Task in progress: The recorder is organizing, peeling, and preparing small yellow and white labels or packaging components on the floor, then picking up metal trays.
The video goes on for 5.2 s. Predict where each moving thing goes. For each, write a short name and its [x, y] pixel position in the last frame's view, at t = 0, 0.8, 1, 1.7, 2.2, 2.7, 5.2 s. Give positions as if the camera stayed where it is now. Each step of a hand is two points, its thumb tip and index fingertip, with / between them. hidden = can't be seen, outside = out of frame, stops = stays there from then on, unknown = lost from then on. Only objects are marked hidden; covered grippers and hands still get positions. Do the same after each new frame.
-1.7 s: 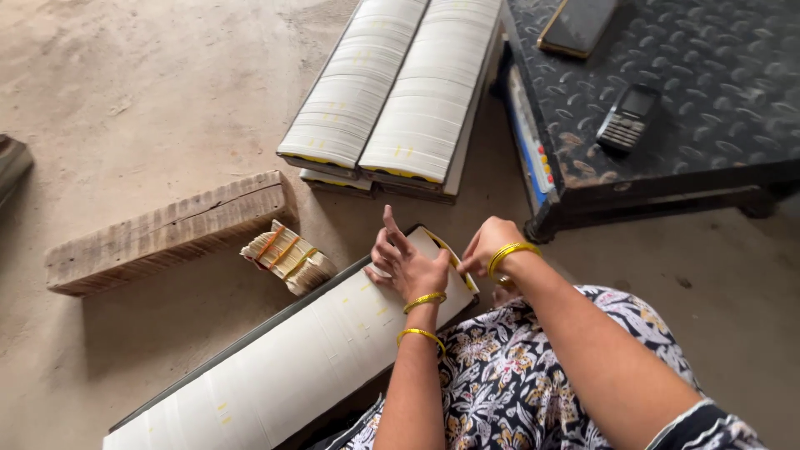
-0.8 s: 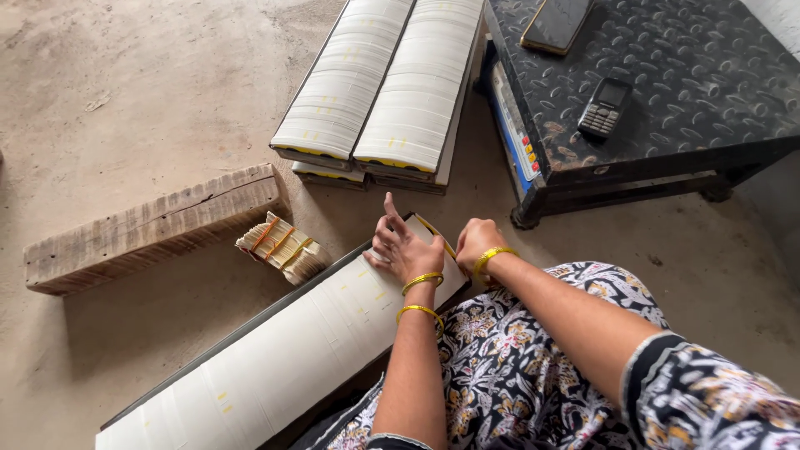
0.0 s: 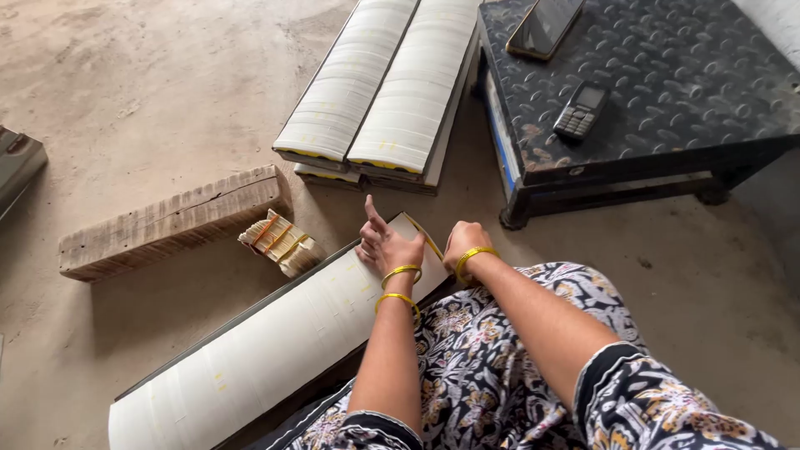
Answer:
metal tray filled with white labels: [285, 340] [279, 328] [280, 325] [310, 330] stops
rubber-banded bundle of labels: [281, 243] [281, 243] [281, 243] [281, 243] [291, 222] [341, 354] hidden
left hand: [426, 232]/[364, 198] [420, 231]/[360, 196] [420, 229]/[359, 196] [398, 231]/[351, 208] [306, 221]/[256, 222] [340, 371]/[302, 342] unknown
right hand: [451, 269]/[451, 259] [427, 238]/[431, 235] [431, 234]/[430, 230] [427, 232]/[429, 229] [413, 192]/[419, 186] [333, 362]/[305, 361] unknown

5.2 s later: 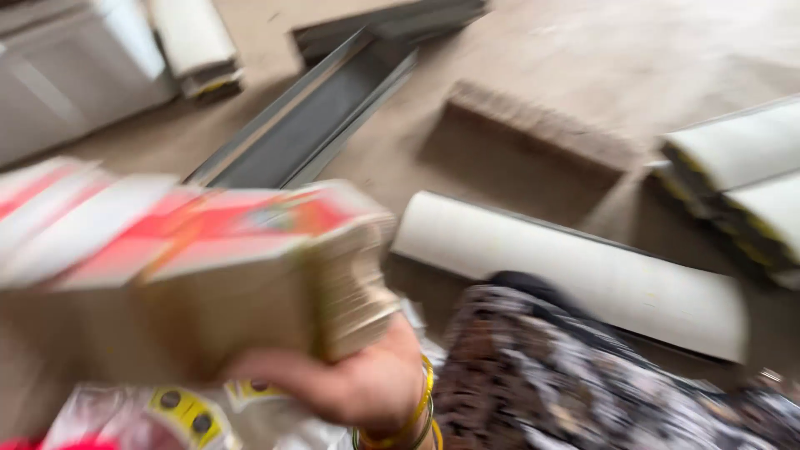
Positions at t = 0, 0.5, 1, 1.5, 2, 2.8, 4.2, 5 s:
rubber-banded bundle of labels: [200, 275] [217, 316] outside [748, 300] [797, 262] outside outside [768, 273]
left hand: [222, 379]/[187, 274] [202, 402]/[144, 338] outside [731, 319]/[723, 257] [776, 295]/[798, 258] [768, 324]/outside outside [742, 276]/[746, 253]

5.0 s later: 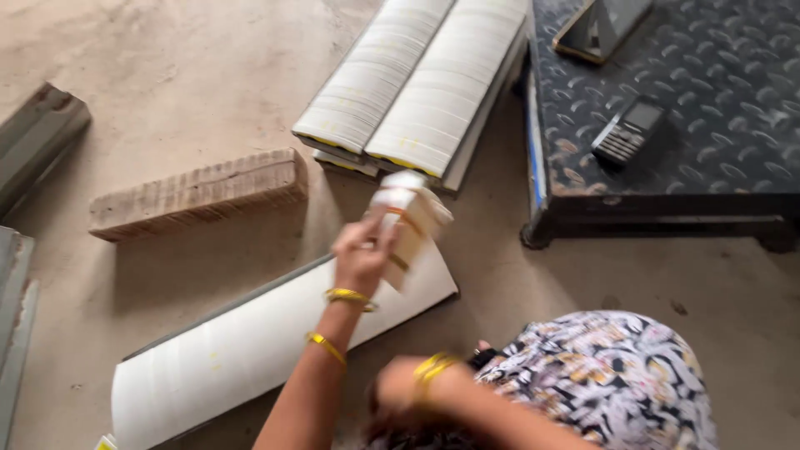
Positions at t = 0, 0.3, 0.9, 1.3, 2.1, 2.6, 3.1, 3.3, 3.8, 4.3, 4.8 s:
metal tray filled with white labels: [281, 335] [281, 335] [298, 323] [265, 312] [270, 308] [305, 315] [327, 323] [328, 321] [327, 317] [346, 314] [340, 315]
rubber-banded bundle of labels: [406, 225] [313, 231] [309, 225] [309, 225] [309, 225] [309, 225] [309, 225] [309, 225] [309, 225] [309, 225] [222, 289]
left hand: [396, 238]/[388, 214] [307, 259]/[304, 236] [146, 375]/[145, 393] [99, 359]/[91, 379] [100, 375]/[95, 371] [161, 352]/[148, 358] [193, 330]/[167, 323] [197, 325]/[178, 315] [242, 315]/[245, 300] [320, 266]/[289, 223] [212, 278]/[228, 276]
right hand: [366, 432]/[385, 417] [429, 254]/[443, 238] [435, 259]/[460, 233] [443, 259]/[456, 227] [456, 277]/[492, 218] [472, 286]/[494, 232] [489, 246]/[510, 234] [496, 239]/[508, 235] [500, 234]/[508, 227] [485, 239]/[502, 235] [468, 240]/[497, 231]

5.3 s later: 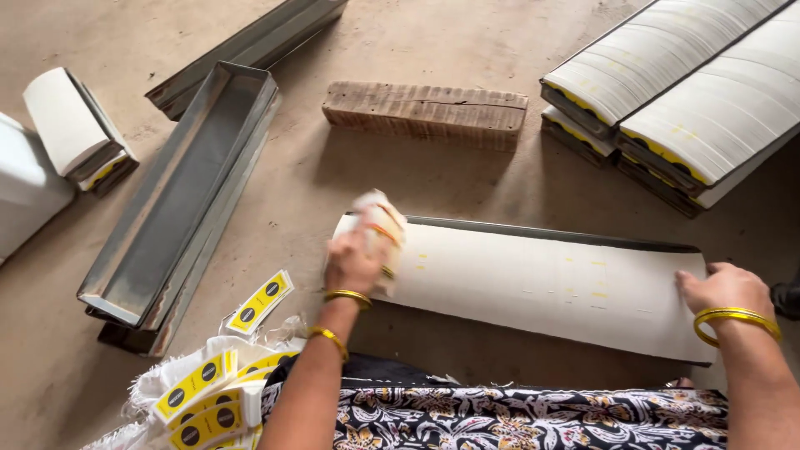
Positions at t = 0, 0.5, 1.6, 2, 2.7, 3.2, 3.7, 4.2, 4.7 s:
rubber-banded bundle of labels: [378, 238] [307, 222] [409, 209] [458, 249] [492, 222] [548, 244] [654, 271] [728, 287] [741, 258]
left hand: [381, 245]/[362, 207] [333, 239]/[316, 207] [431, 234]/[418, 197] [473, 262]/[460, 226] [514, 260]/[502, 222] [567, 283]/[559, 242] [668, 308]/[681, 265] [741, 327]/[768, 288] [764, 277]/[782, 238]
right hand: [680, 276]/[716, 267] [689, 280]/[716, 271] [673, 277]/[698, 269] [674, 272]/[696, 274] [696, 270]/[742, 253] [771, 284]/[783, 269] outside outside outside

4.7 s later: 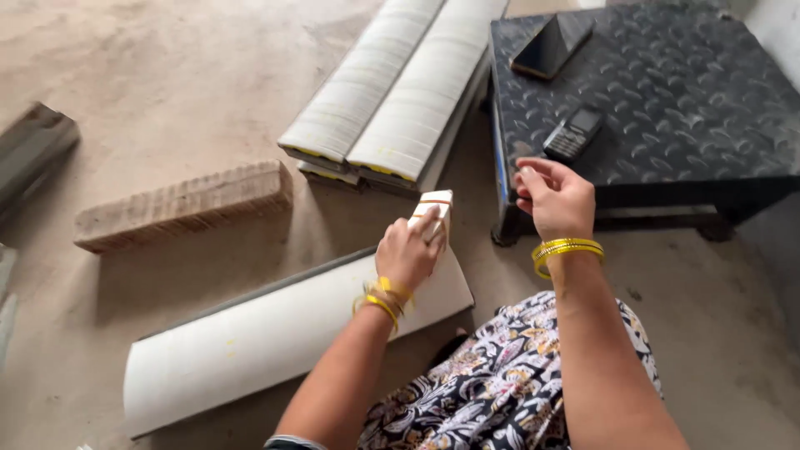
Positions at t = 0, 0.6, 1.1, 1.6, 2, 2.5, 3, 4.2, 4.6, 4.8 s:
metal tray filled with white labels: [298, 337] [298, 337] [298, 337] [298, 337] [298, 337] [298, 337] [302, 308] [316, 312] [343, 312] [330, 311]
rubber-banded bundle of labels: [430, 221] [469, 254] [459, 235] [514, 300] [519, 303] [138, 320] [110, 428] stops
left hand: [442, 230]/[435, 199] [460, 278]/[464, 245] [449, 258]/[451, 237] [498, 290]/[499, 288] [520, 322]/[512, 286] [145, 329]/[100, 321] [131, 336]/[115, 348] [156, 331]/[123, 328] [212, 253]/[185, 219] [265, 208]/[251, 157]
right hand: [522, 164]/[515, 158] [523, 157]/[516, 153] [503, 151]/[498, 148] [468, 174]/[463, 173] [439, 203]/[440, 199] [434, 215]/[437, 209] [434, 244]/[460, 228] [453, 252]/[468, 231] [454, 256]/[479, 225] [451, 255]/[475, 222]

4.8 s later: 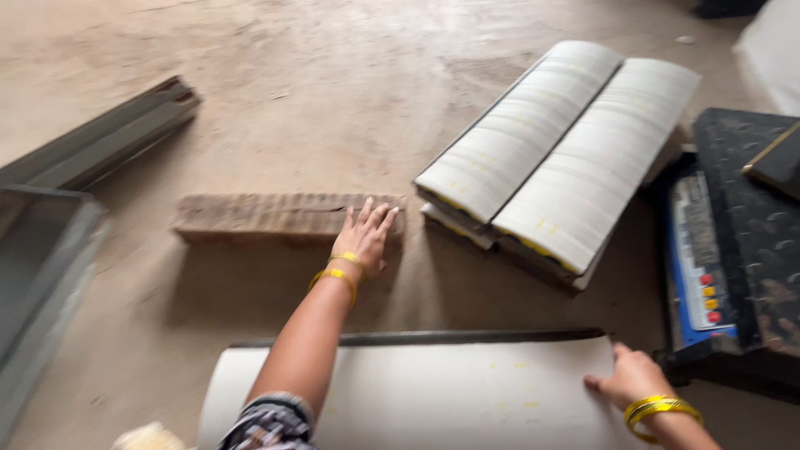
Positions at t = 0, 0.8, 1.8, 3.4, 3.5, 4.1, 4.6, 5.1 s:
metal tray filled with white labels: [419, 397] [424, 411] [366, 395] [274, 307] [280, 301] [314, 242] [376, 186] [435, 130]
wooden block: [290, 217] [170, 252] [140, 264] stops
left hand: [389, 265]/[392, 206] [217, 327]/[212, 318] unknown
right hand: [587, 380]/[621, 347] [590, 392]/[626, 359] [535, 361]/[565, 346] [366, 248]/[401, 255] [373, 251]/[408, 248] [396, 331]/[409, 293] [385, 333]/[399, 290] [390, 332]/[402, 290]

